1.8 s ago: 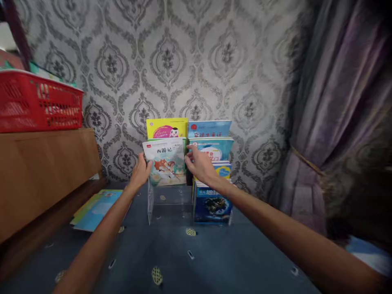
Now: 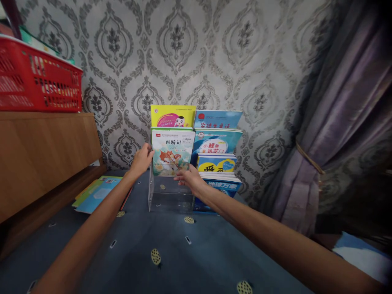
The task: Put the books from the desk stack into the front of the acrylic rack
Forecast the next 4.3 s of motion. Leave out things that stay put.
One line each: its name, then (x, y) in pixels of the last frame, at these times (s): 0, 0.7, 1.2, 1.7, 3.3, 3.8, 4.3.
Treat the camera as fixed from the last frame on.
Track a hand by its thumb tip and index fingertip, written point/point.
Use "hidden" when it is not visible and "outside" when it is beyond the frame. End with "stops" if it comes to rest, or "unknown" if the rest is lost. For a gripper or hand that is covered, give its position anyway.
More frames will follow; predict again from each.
right hand: (176, 171)/(180, 165) (176, 171)/(180, 164) (177, 172)/(182, 163) (181, 174)/(186, 163) (177, 177)/(187, 164) stops

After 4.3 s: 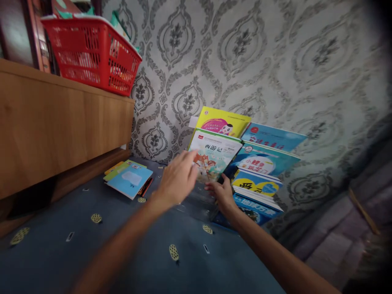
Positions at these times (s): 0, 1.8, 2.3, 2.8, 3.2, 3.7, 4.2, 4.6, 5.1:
light blue book with a girl on the front cover: (130, 179) (130, 179) (130, 179) (130, 179) (134, 177) (138, 202) (160, 236) (174, 249) (217, 260)
left hand: (196, 175)/(201, 159) (270, 261)/(305, 259) unknown

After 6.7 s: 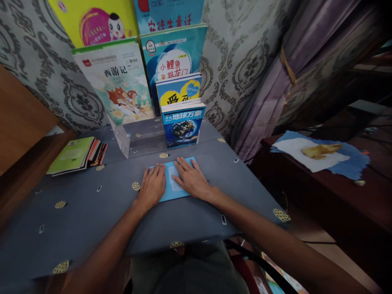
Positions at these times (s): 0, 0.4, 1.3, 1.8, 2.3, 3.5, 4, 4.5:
light blue book with a girl on the front cover: (176, 179) (175, 180) (177, 180) (177, 181) (177, 183) (185, 184) stops
left hand: (163, 175)/(166, 167) (161, 176)/(160, 167) (151, 174)/(154, 166) (151, 175)/(156, 167) (152, 175)/(154, 169) (163, 163)/(167, 156) stops
right hand: (173, 176)/(174, 163) (179, 174)/(180, 162) (152, 213)/(146, 197) (162, 215)/(154, 202) (185, 197)/(177, 189) (167, 173)/(163, 164) (182, 168)/(182, 158) (162, 205)/(155, 195)

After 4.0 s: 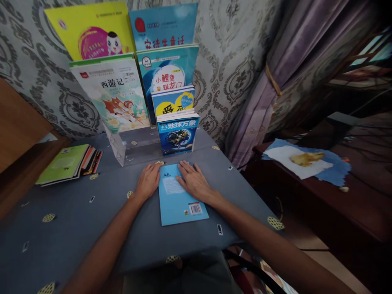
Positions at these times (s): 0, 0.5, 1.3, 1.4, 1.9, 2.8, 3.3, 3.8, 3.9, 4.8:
light blue book with a girl on the front cover: (181, 194) (179, 191) (179, 192) (180, 193) (180, 192) (182, 205) (181, 203) (180, 203) (180, 202) (180, 192)
left hand: (159, 171)/(163, 165) (156, 171)/(162, 165) (157, 173)/(162, 167) (159, 178)/(162, 171) (163, 190)/(165, 180) (164, 201)/(163, 195) (158, 182)/(164, 172) (158, 181)/(163, 171) (157, 179)/(162, 169) (198, 224)/(205, 210)
right hand: (178, 176)/(178, 165) (157, 215)/(150, 204) (197, 206)/(196, 194) (198, 200)/(198, 192) (193, 187)/(194, 188) (176, 202)/(167, 193) (168, 187)/(164, 178) (187, 176)/(179, 166) (186, 174)/(178, 163) (187, 170)/(180, 166)

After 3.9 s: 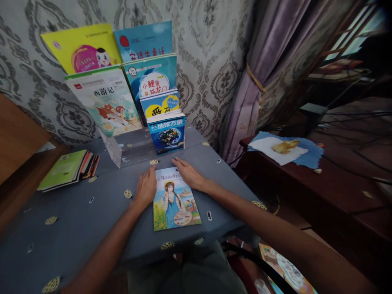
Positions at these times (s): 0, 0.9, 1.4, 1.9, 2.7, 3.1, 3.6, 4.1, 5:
light blue book with a girl on the front cover: (175, 197) (173, 186) stops
left hand: (152, 176)/(156, 167) (189, 213)/(196, 200) (184, 214)/(200, 210) (167, 218)/(184, 214) (159, 216)/(166, 213) (156, 212)/(160, 213) (158, 209)/(159, 210) (158, 181)/(157, 174) (158, 180)/(159, 172)
right hand: (179, 170)/(171, 161) (179, 166)/(173, 163) (179, 169)/(173, 164) (184, 198)/(179, 185) (172, 217)/(162, 205) (156, 196)/(150, 192) (165, 176)/(160, 169) (172, 170)/(166, 166) (183, 163)/(175, 159)

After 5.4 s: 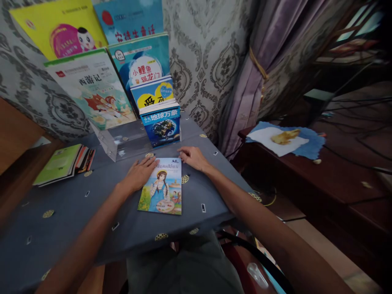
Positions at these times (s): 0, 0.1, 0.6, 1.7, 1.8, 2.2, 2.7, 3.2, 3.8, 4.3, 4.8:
light blue book with a girl on the front cover: (162, 185) (158, 187) (157, 187) (156, 187) (156, 187) (158, 187) (162, 176) stops
left hand: (151, 169)/(159, 163) (150, 168)/(160, 163) (179, 178)/(172, 173) (179, 176)/(172, 175) (180, 177)/(172, 175) (155, 215)/(163, 188) (173, 199)/(169, 182) (173, 197)/(172, 188) (171, 195)/(172, 188) (167, 196)/(173, 188) (154, 201)/(162, 186)
right hand: (181, 154)/(175, 152) (180, 155)/(175, 154) (179, 154)/(174, 155) (179, 148)/(177, 152) (177, 153)/(177, 158) (177, 155)/(177, 162) (174, 155)/(169, 155) (172, 164)/(169, 165) (178, 176)/(174, 177) (178, 192)/(173, 185) (178, 194)/(174, 186)

